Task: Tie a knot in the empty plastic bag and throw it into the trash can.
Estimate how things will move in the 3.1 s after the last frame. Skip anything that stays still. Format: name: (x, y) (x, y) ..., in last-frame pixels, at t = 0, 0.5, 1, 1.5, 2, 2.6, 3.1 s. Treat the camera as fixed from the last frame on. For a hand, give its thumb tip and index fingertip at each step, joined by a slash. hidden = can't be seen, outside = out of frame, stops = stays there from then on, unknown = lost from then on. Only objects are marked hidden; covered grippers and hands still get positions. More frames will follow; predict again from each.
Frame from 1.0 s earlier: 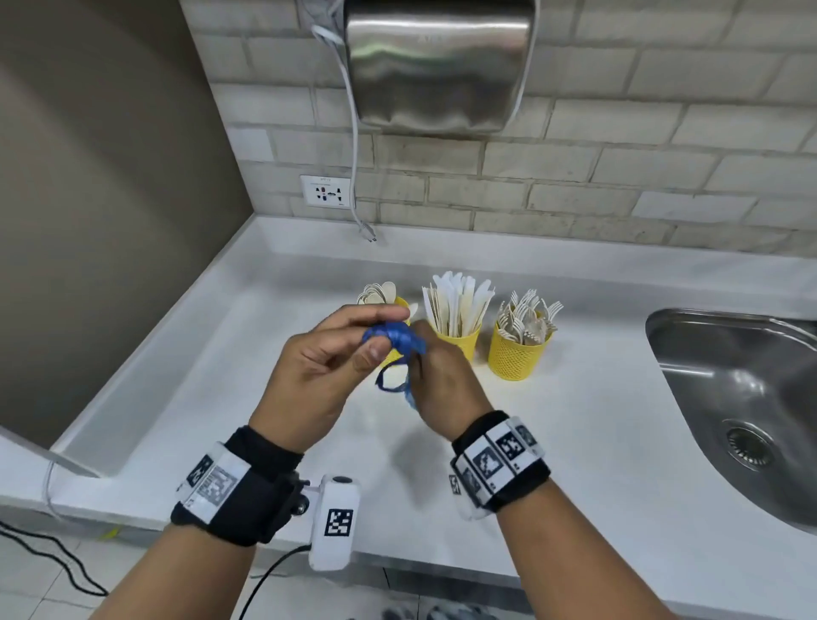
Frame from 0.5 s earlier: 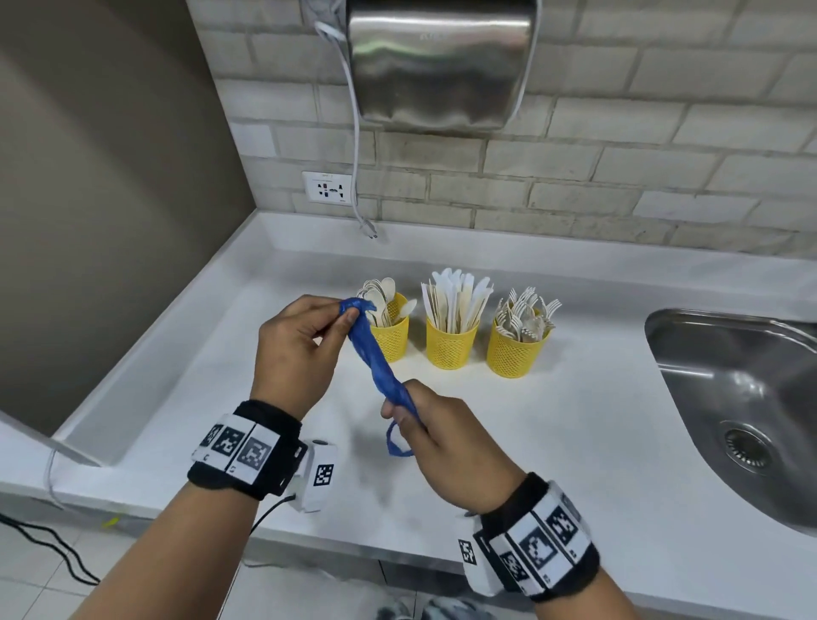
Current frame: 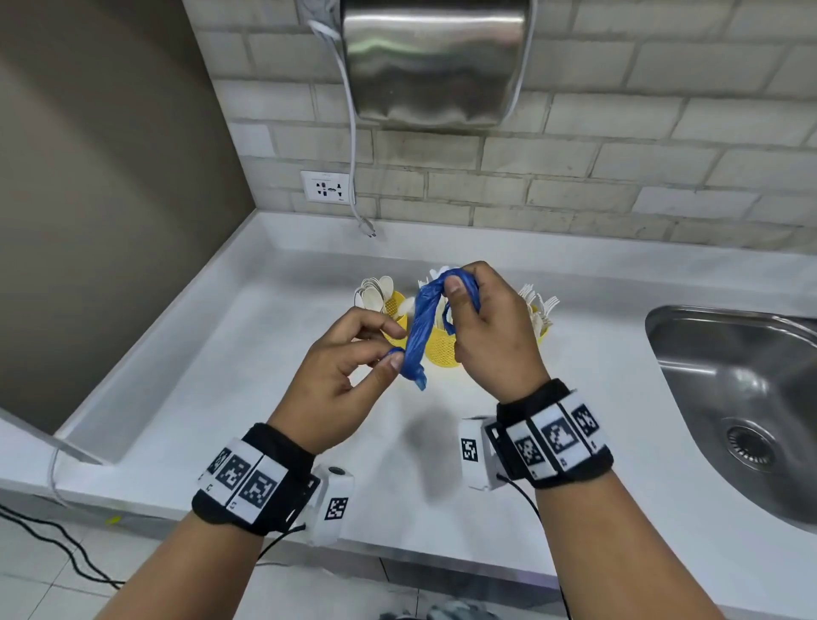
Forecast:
blue plastic bag: (423, 320) (399, 333) (412, 337) (402, 335) (392, 351) hidden hidden
left hand: (398, 353)/(408, 366) (390, 323)/(409, 309) (383, 343)/(395, 342) (394, 343)/(398, 356) (397, 365)/(402, 355) (402, 367)/(404, 356) (399, 366)/(403, 365)
right hand: (451, 277)/(444, 292) (402, 356)/(394, 359) (424, 326)/(421, 344) (430, 331)/(402, 307) (405, 335)/(397, 355) (396, 322)/(386, 346) (397, 318)/(381, 337)

